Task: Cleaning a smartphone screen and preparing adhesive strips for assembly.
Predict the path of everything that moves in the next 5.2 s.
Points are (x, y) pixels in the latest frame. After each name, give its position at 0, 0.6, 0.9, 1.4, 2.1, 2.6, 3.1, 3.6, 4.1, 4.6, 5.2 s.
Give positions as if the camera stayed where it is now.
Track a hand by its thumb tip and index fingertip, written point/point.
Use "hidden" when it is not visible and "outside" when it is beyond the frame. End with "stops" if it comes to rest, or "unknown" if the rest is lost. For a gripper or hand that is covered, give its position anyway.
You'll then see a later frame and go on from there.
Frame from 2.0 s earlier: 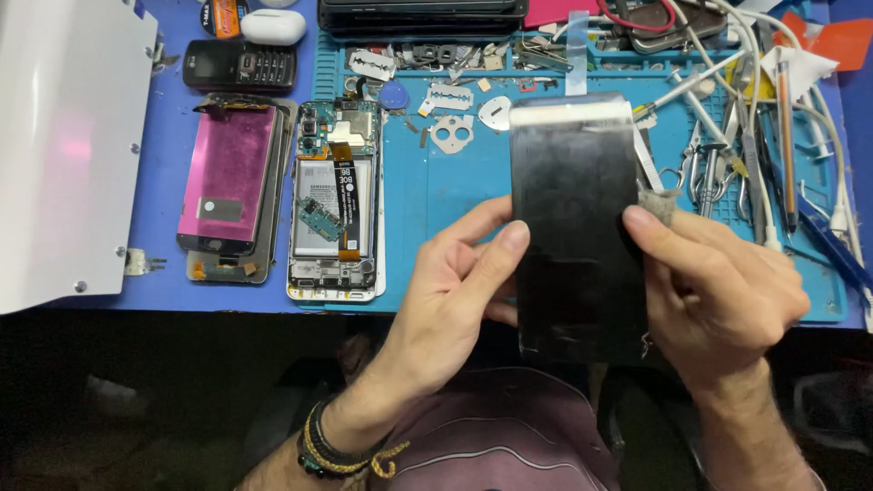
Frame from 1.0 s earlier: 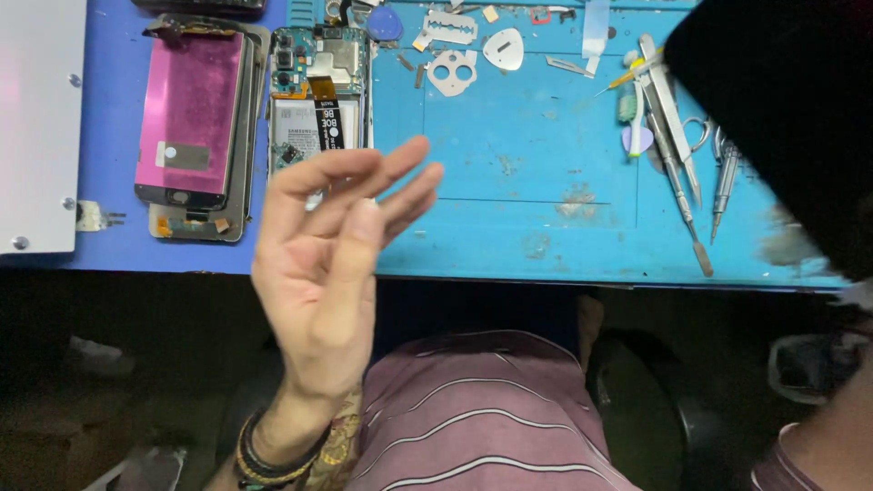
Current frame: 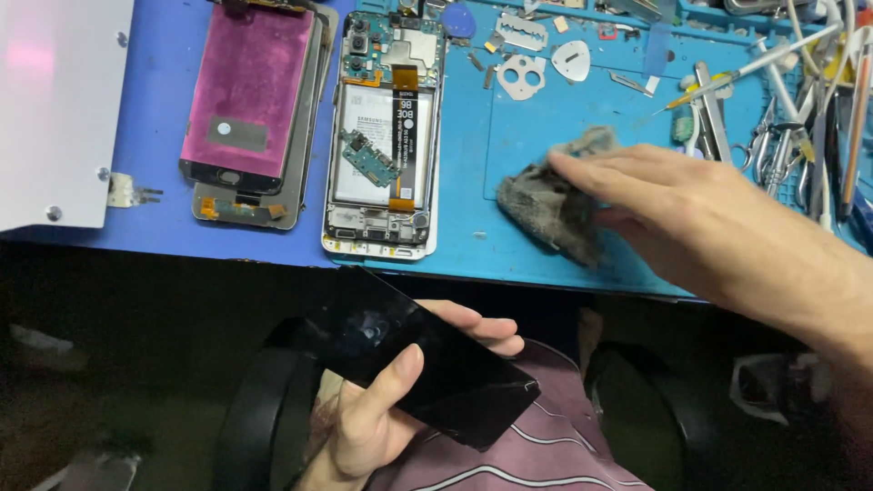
black smartphone screen panel: (420, 357) (428, 358) (428, 362) (475, 368) (459, 352) (614, 201) (600, 217) (610, 215) (608, 223) (596, 220) (577, 238)
gray cleaning cloth: (552, 202) (541, 186) (500, 189) (520, 178) outside (842, 179) (809, 207) (803, 327) (723, 320) (800, 329) (772, 242)
left hand: (415, 348)/(471, 311) (434, 349)/(485, 321) (429, 353)/(482, 319) (494, 369)/(534, 332) (498, 364)/(513, 298) (689, 227)/(626, 115) (604, 224)/(560, 114) (671, 222)/(688, 156) (680, 167)/(673, 164) (650, 278)/(632, 176) (637, 273)/(659, 184)
right hand: (601, 237)/(553, 147) (582, 221)/(535, 183) (537, 210)/(523, 201) (586, 209)/(542, 189) outside/(867, 459) outside (844, 232)/(865, 225) (814, 334)/(857, 313) (758, 333)/(764, 305) (788, 285)/(807, 301) (696, 205)/(715, 187)

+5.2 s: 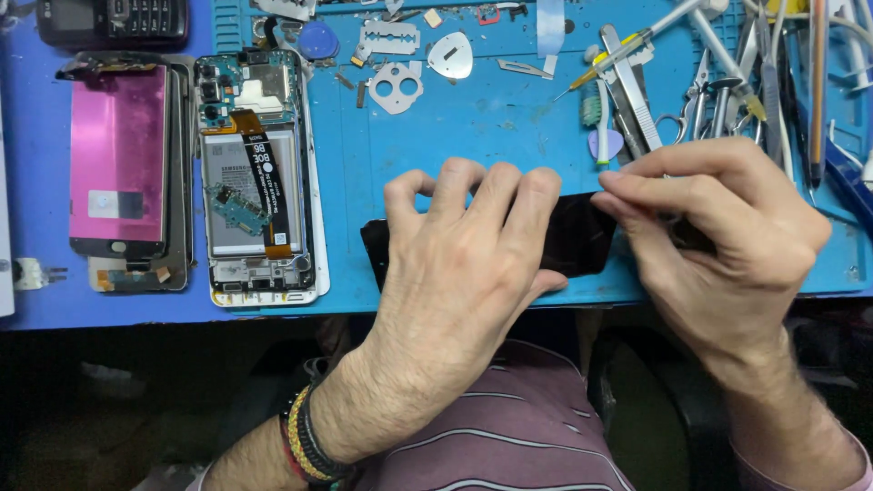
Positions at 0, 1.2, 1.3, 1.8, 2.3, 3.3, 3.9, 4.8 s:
black smartphone screen panel: (491, 243) (470, 174) stops
gray cleaning cloth: (693, 235) (745, 368) (620, 409) (548, 407) (541, 414) (501, 414) (444, 417) (413, 340)
left hand: (556, 277)/(547, 183) (576, 388)/(555, 323) (604, 469)/(604, 350) (543, 428)/(562, 357) (517, 419)/(493, 416) outside/(501, 414) outside/(454, 393) (414, 355)/(410, 331)
right hand: (610, 195)/(623, 175) (769, 350)/(808, 302) (629, 422)/(693, 357) (584, 408)/(582, 380) (561, 419)/(574, 408) (546, 404)/(552, 347) (514, 392)/(501, 326) unknown

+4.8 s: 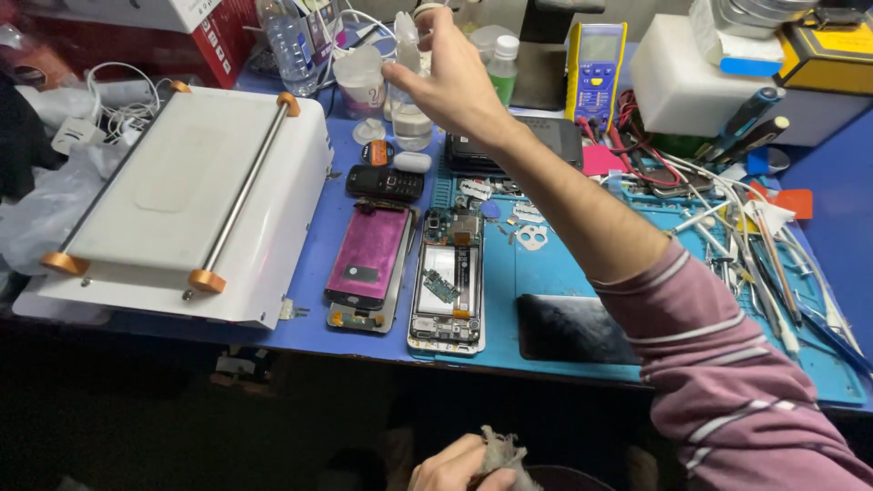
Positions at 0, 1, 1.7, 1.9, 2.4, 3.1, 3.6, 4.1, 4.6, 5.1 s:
gray cleaning cloth: (505, 460) (349, 448) (301, 475) (311, 462) (388, 444) (420, 413) (562, 407) (673, 488) (705, 411) (629, 383)
clear spray bottle: (411, 98) hidden outside outside (362, 93) (347, 171) hidden hidden hidden hidden
left hand: (508, 472)/(500, 454) (322, 440)/(343, 446) (257, 490)/(316, 463) (272, 476)/(325, 455) (364, 449)/(393, 435) (410, 428)/(423, 409) (528, 394)/(527, 360) (624, 478)/(625, 460) (625, 481)/(640, 453) (592, 431)/(602, 400)

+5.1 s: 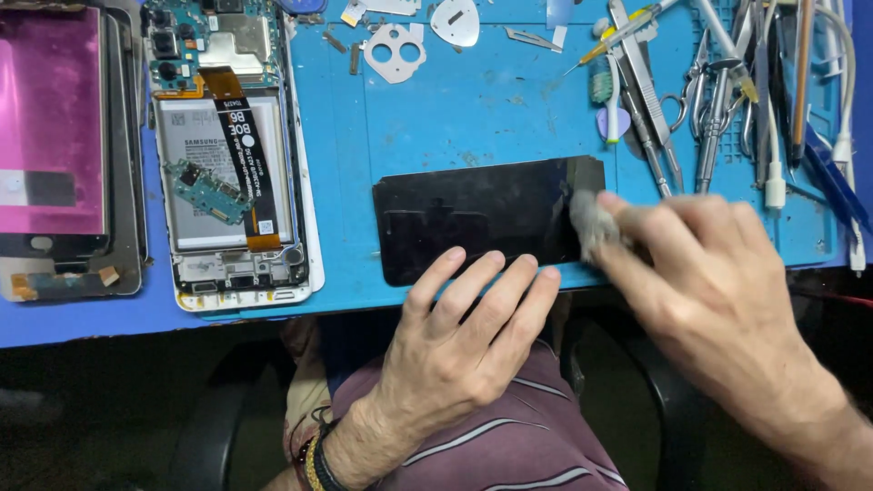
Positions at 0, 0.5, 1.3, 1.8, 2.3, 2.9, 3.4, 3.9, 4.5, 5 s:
gray cleaning cloth: (595, 225) (556, 244) (639, 217) (629, 222) (578, 235) (548, 211) (476, 258) (460, 189) (444, 170) (443, 264)
left hand: (530, 310)/(550, 270) (530, 303)/(543, 278) (516, 301)/(538, 287) (522, 304)/(540, 291) (510, 334)/(532, 325) (450, 328)/(463, 322) (439, 324)/(443, 322) (436, 308)/(420, 292) (441, 300)/(382, 293) (426, 339)/(404, 333)
right hand: (619, 258)/(594, 223) (612, 267)/(577, 223) (657, 246)/(633, 207) (643, 284)/(606, 237) (617, 273)/(567, 223) (574, 271)/(521, 226) (534, 282)/(473, 240) (519, 256)/(450, 207) (496, 263)/(435, 221) (490, 303)/(439, 270)

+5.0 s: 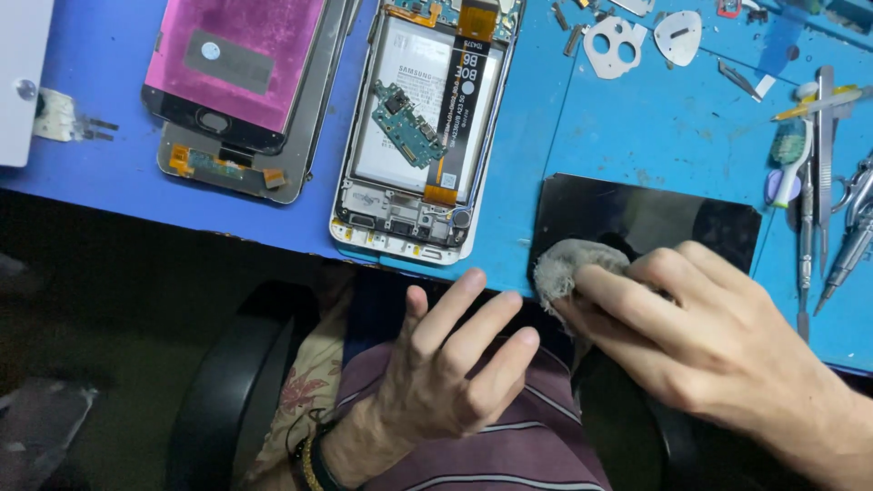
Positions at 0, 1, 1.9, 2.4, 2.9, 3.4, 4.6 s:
gray cleaning cloth: (573, 270) (570, 170) (647, 201) (704, 223) (649, 289) (735, 231) (609, 215)
left hand: (518, 339)/(524, 330) (521, 329)/(527, 324) (530, 331)/(523, 326) stops
right hand: (612, 322)/(572, 275) (608, 265)/(555, 205) (644, 303)/(614, 245) (695, 309)/(666, 260) (694, 335)/(675, 277) (723, 302)/(709, 243) (631, 285)/(630, 212)

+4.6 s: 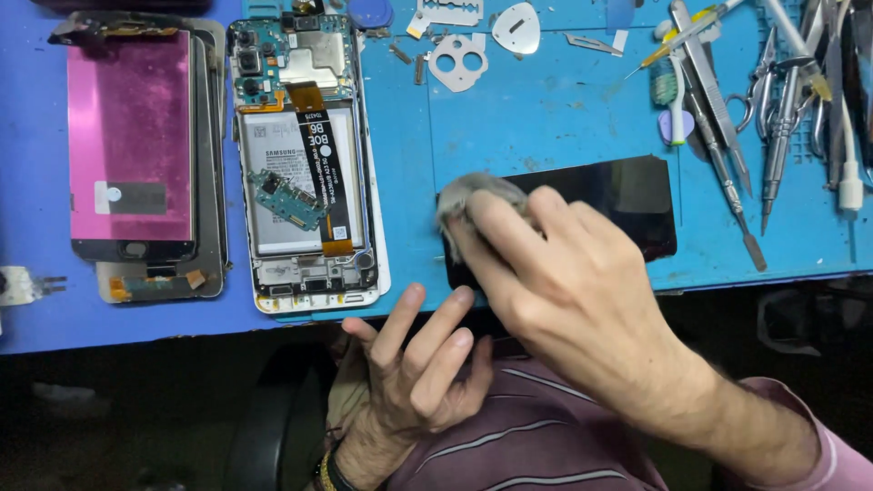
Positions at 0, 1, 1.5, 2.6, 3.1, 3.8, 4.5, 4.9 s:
gray cleaning cloth: (475, 202) (653, 225) (561, 268) (501, 272) (493, 230) (492, 179) (493, 233) (491, 188)
right hand: (521, 258)/(489, 195) (653, 291)/(626, 252) (602, 314)/(573, 271) (549, 308)/(512, 267) (525, 291)/(486, 258) (552, 231)/(494, 185) (533, 292)/(470, 243) (543, 275)/(471, 218)

